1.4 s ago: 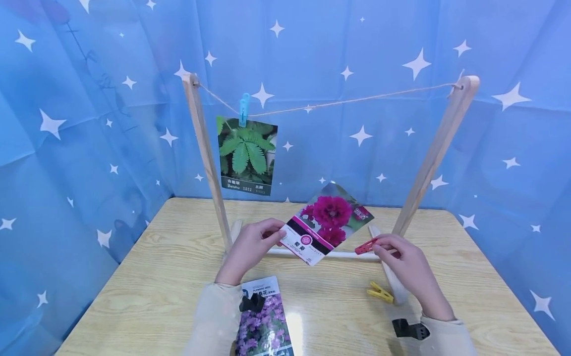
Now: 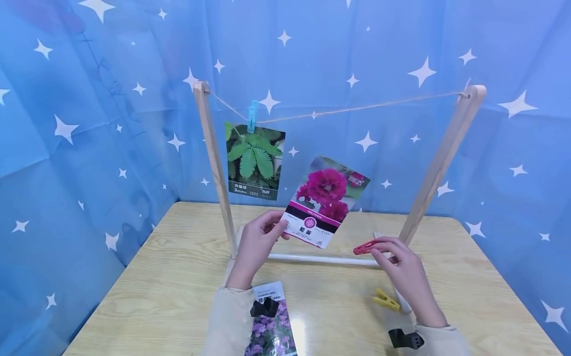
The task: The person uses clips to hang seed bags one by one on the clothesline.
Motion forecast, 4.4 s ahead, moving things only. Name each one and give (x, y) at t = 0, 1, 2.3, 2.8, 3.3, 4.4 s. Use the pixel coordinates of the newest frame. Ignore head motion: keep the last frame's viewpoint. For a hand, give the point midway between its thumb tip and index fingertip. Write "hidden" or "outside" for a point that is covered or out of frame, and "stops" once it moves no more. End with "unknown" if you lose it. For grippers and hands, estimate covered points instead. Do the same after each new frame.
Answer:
magenta flower seed bag: (325, 202) (326, 188) (318, 178) (317, 176) stops
red clothespin: (365, 247) (371, 224) (363, 187) (352, 180) (343, 148) (336, 99)
left hand: (295, 218) (301, 212) (296, 204) stops
right hand: (379, 250) (384, 229) (373, 189) (361, 177) (353, 148) (346, 88)

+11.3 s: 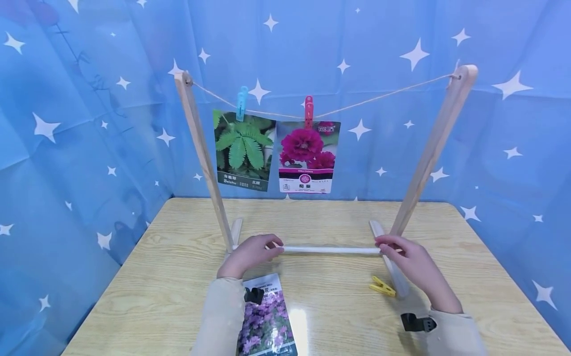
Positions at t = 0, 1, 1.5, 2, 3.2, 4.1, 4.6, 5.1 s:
purple flower seed bag: (266, 319) (266, 319) (270, 321) (277, 316) (287, 314) (294, 296) (298, 294) (302, 280)
left hand: (290, 248) (283, 274) (283, 277) (280, 274) (279, 273) (282, 267) (283, 265) (284, 258)
right hand: (386, 244) (378, 269) (377, 276) (377, 279) (377, 274) (385, 274) stops

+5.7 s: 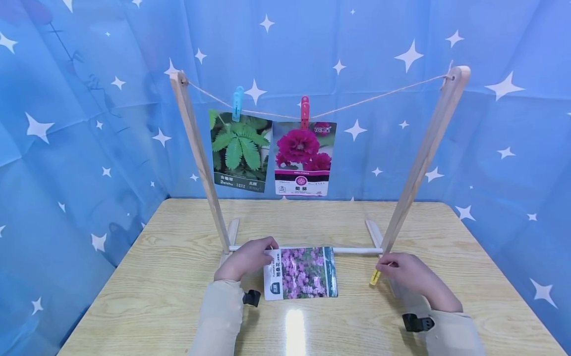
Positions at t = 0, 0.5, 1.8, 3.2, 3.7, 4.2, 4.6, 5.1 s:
purple flower seed bag: (301, 273) (300, 271) (310, 252) (321, 232) (329, 224) (337, 221) (337, 214) (340, 207)
yellow clothespin: (376, 276) (378, 275) (380, 250) (384, 240) (388, 239) (384, 239) stops
left hand: (282, 254) (282, 251) (290, 242) (296, 232) (302, 228) (306, 227) (306, 225) (309, 222)
right hand: (385, 268) (387, 266) (392, 247) (398, 240) (401, 238) (397, 241) (395, 240) (397, 235)

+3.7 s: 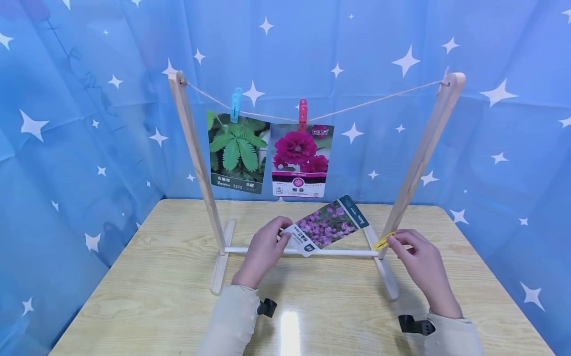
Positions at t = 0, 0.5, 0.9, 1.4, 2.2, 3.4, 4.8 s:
purple flower seed bag: (326, 225) (333, 223) (334, 216) (337, 209) (345, 205) (356, 187) (358, 174)
yellow clothespin: (384, 241) (380, 241) (378, 241) (380, 237) (377, 230) (385, 199) (389, 147)
left hand: (299, 229) (302, 229) (302, 227) (306, 224) (315, 221) (325, 211) (330, 202)
right hand: (396, 241) (393, 243) (391, 242) (393, 237) (389, 232) (399, 202) (406, 152)

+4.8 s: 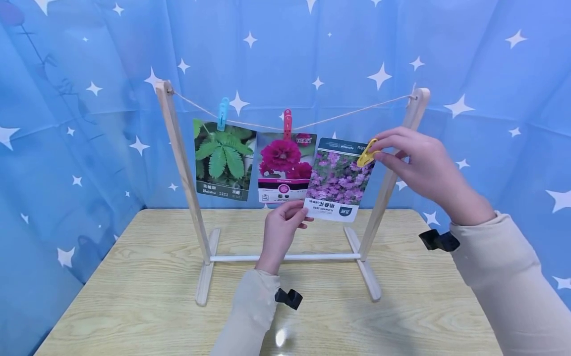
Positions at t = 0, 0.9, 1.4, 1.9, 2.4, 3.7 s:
purple flower seed bag: (340, 179) (349, 172) (349, 171) (350, 167) (348, 164) (348, 163)
yellow clothespin: (368, 153) (369, 116) (374, 96) (367, 95) (360, 101) (354, 114)
left hand: (314, 206) (326, 202) (326, 200) (327, 196) stops
right hand: (382, 158) (382, 113) (388, 86) (380, 87) (371, 88) (362, 102)

